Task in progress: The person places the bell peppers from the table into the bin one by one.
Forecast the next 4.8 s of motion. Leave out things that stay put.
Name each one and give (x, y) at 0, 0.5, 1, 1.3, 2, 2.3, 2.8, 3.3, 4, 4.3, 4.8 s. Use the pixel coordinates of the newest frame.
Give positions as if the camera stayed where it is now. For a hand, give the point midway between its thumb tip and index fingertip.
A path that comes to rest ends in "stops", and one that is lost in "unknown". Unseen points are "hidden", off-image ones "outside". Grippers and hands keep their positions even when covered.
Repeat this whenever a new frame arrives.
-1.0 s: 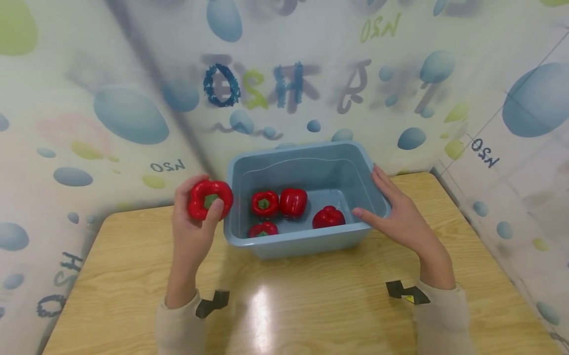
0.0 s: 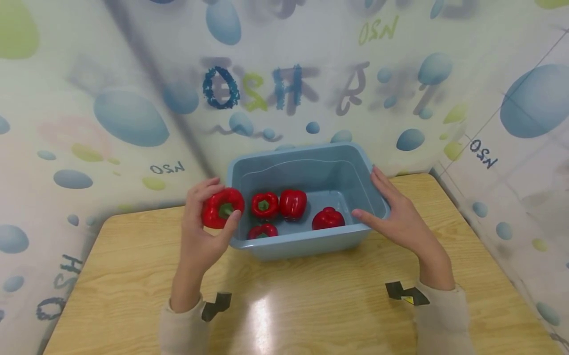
red bell pepper: (223, 208) (226, 211) (227, 212) (228, 212) (229, 212) (229, 212) (230, 212) (232, 213) (235, 213) stops
left hand: (226, 202) (228, 203) (230, 204) (232, 205) (234, 206) (234, 206) (237, 207) (238, 205) (241, 207) stops

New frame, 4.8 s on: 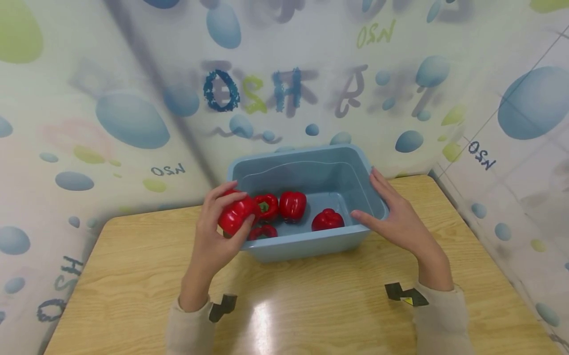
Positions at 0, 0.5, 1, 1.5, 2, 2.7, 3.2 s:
red bell pepper: (238, 215) (239, 213) (242, 214) (263, 214) (303, 226) stops
left hand: (244, 209) (247, 211) (250, 213) (246, 211) (238, 207) (235, 206) (228, 206)

